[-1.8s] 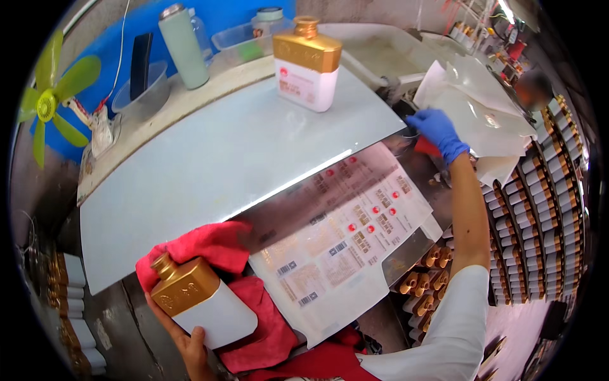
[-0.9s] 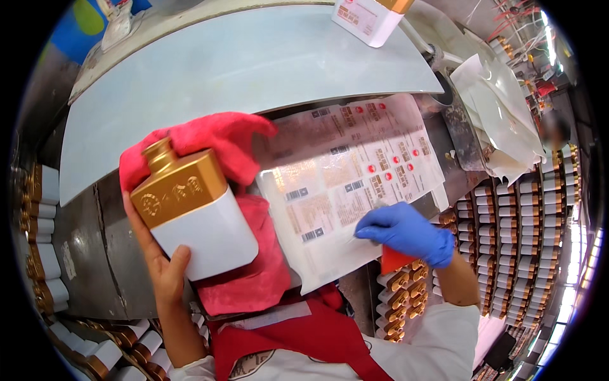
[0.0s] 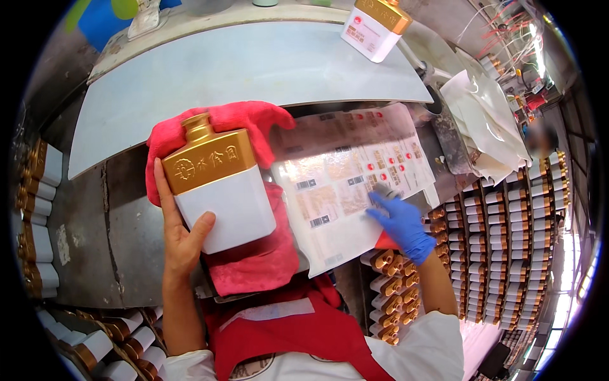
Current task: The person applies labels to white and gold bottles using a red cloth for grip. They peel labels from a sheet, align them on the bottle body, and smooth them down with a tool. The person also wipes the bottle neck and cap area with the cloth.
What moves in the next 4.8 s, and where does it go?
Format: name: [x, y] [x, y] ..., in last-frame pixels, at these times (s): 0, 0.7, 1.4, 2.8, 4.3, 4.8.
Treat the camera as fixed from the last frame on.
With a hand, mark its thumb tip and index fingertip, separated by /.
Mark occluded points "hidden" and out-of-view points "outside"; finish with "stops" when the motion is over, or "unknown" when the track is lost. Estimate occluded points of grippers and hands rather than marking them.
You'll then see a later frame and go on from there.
red squeegee card: [386, 240] [356, 257] [389, 256] [270, 285] [285, 285] [279, 283]
clear label with barcode and text: [354, 195] [348, 198] [362, 219] [359, 225] stops
left hand: [208, 215]/[159, 160] [212, 212]/[155, 159] [211, 210]/[156, 157] [281, 288]/[285, 254] [299, 290]/[304, 260] [294, 287]/[298, 257]
right hand: [371, 215]/[376, 193] [342, 232]/[346, 205] [372, 221]/[387, 217] [407, 173]/[419, 179] [434, 155]/[428, 174] [431, 146]/[432, 174]

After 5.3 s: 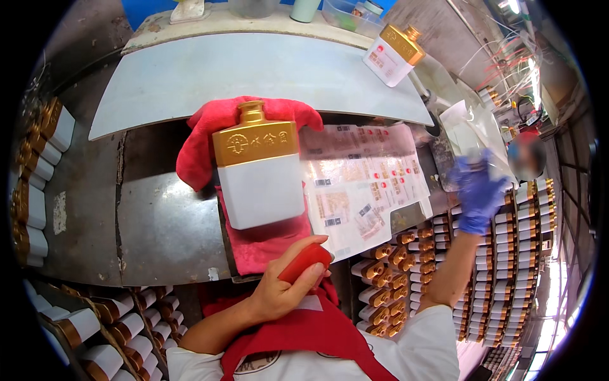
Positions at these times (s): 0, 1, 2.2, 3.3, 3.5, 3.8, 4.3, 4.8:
red squeegee card: [305, 263] [356, 274] [363, 281] [389, 273] [382, 264] [375, 256] [312, 226] [307, 216]
clear label with barcode and text: [368, 222] [369, 220] [343, 239] [352, 245] [353, 242] [343, 227] [269, 199] [267, 199]
left hand: [319, 268]/[324, 239] [308, 271]/[310, 262] [267, 259]/[267, 253] [351, 245]/[348, 237] [348, 249]/[349, 237] [280, 244]/[270, 225] [249, 206]/[217, 167] [245, 184]/[212, 147]
right hand: [486, 164]/[460, 151] [360, 244]/[359, 227] [361, 251]/[356, 257] [362, 261]/[358, 228] [357, 246]/[359, 231] [350, 230]/[357, 224] [287, 184]/[292, 180] [290, 176]/[297, 163]

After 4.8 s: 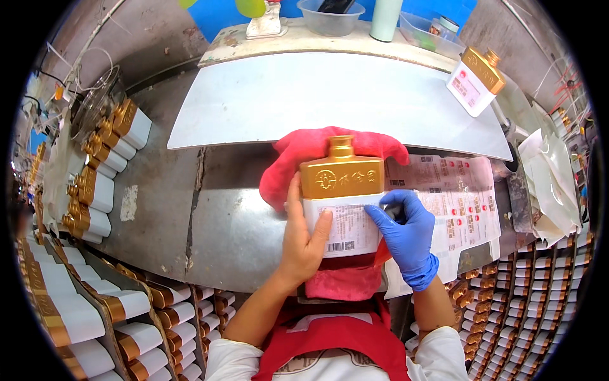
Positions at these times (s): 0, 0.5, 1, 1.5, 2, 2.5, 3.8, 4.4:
red squeegee card: [383, 251] [379, 266] [377, 269] [381, 264] stops
left hand: [327, 214]/[298, 173] [338, 223]/[298, 176] [324, 217]/[294, 175] [335, 231]/[299, 187] [324, 225]/[297, 186] [338, 208]/[296, 167] [339, 214]/[296, 165] unknown
right hand: [372, 210]/[381, 197] [355, 229]/[374, 192] [353, 234]/[370, 194] [365, 223]/[377, 198] [360, 226]/[375, 196] [359, 218]/[371, 194] [354, 222]/[366, 194] [354, 223]/[367, 194]

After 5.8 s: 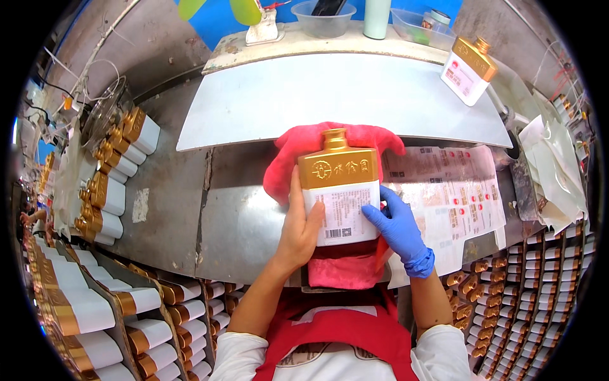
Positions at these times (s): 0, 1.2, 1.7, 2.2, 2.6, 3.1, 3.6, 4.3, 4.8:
white and gold bottle: [341, 194] [341, 192] [344, 195] [343, 194] [347, 195] [349, 197] [335, 198] [334, 200] [365, 209]
red squeegee card: [383, 250] [341, 214] [394, 187] [331, 200] [327, 243] [346, 252] [367, 254] [329, 274] [396, 245]
clear label with barcode and text: [345, 213] [331, 223] [346, 215] [338, 225] [350, 211] [351, 218] [338, 220] [338, 220] hidden
left hand: [321, 204]/[297, 168] [320, 206]/[298, 171] [321, 207]/[299, 172] [305, 215]/[287, 179] [322, 256]/[305, 203] [334, 245]/[307, 198] [334, 243]/[319, 210] [325, 242]/[308, 214] [349, 248]/[344, 202]
right hand: [362, 209]/[369, 189] [355, 220]/[364, 190] [383, 201]/[388, 184] [349, 229]/[340, 223] [341, 269]/[326, 261] [353, 271]/[347, 261] [381, 263]/[377, 256] [361, 278]/[351, 268] [404, 213]/[406, 189]

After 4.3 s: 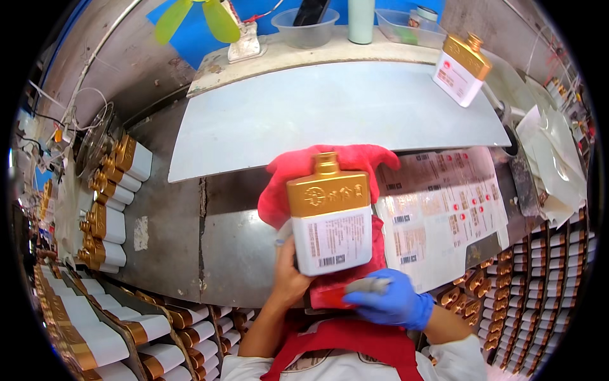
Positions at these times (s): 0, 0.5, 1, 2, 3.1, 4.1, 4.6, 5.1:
white and gold bottle: [331, 220] [363, 229] [320, 224] [309, 224] [317, 222] [333, 220] stops
red squeegee card: [330, 296] [397, 262] [370, 260] [489, 249] [507, 245] [380, 247] [369, 227] [366, 218]
small clear label strip: hidden hidden hidden hidden [500, 226] [329, 210] [330, 183] [327, 179]
left hand: [324, 263]/[306, 237] [350, 267]/[341, 226] [317, 268]/[302, 234] [301, 264]/[296, 231] [309, 265]/[306, 230] [317, 218]/[317, 206] [317, 190]/[314, 183] [314, 184]/[311, 180]
right hand: [362, 297]/[352, 290] [403, 229]/[404, 204] [368, 227]/[363, 199] [487, 227]/[502, 221] [503, 218]/[501, 220] [343, 208]/[342, 204] [345, 182]/[348, 182] [344, 176]/[347, 176]

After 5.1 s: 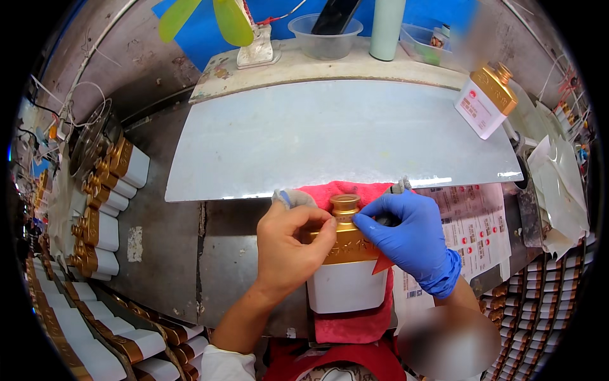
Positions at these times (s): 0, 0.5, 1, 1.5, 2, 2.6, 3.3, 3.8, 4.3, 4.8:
red squeegee card: [383, 264] [384, 260] [388, 257] [380, 279] [369, 304] [386, 295] [386, 287] [410, 254] [407, 241] [410, 254]
small clear label strip: [344, 219] [345, 218] [345, 217] [347, 218] [347, 218] [348, 215] [345, 213] [356, 212] [357, 214] [351, 215]
left hand: [329, 223]/[327, 219] [328, 220]/[325, 217] [327, 217]/[323, 209] [327, 218]/[332, 189] [335, 219]/[341, 198] [318, 244]/[322, 207] [311, 226]/[311, 214] [318, 224]/[319, 205] [340, 218]/[347, 199] [312, 198]/[322, 181]
right hand: [363, 218]/[365, 216] [363, 217]/[367, 215] [363, 217]/[367, 214] [383, 231]/[375, 201] [377, 247]/[369, 203] [398, 238]/[392, 191] [395, 233]/[392, 191] [392, 201]/[377, 186] [367, 214]/[364, 198] [364, 206]/[359, 198]

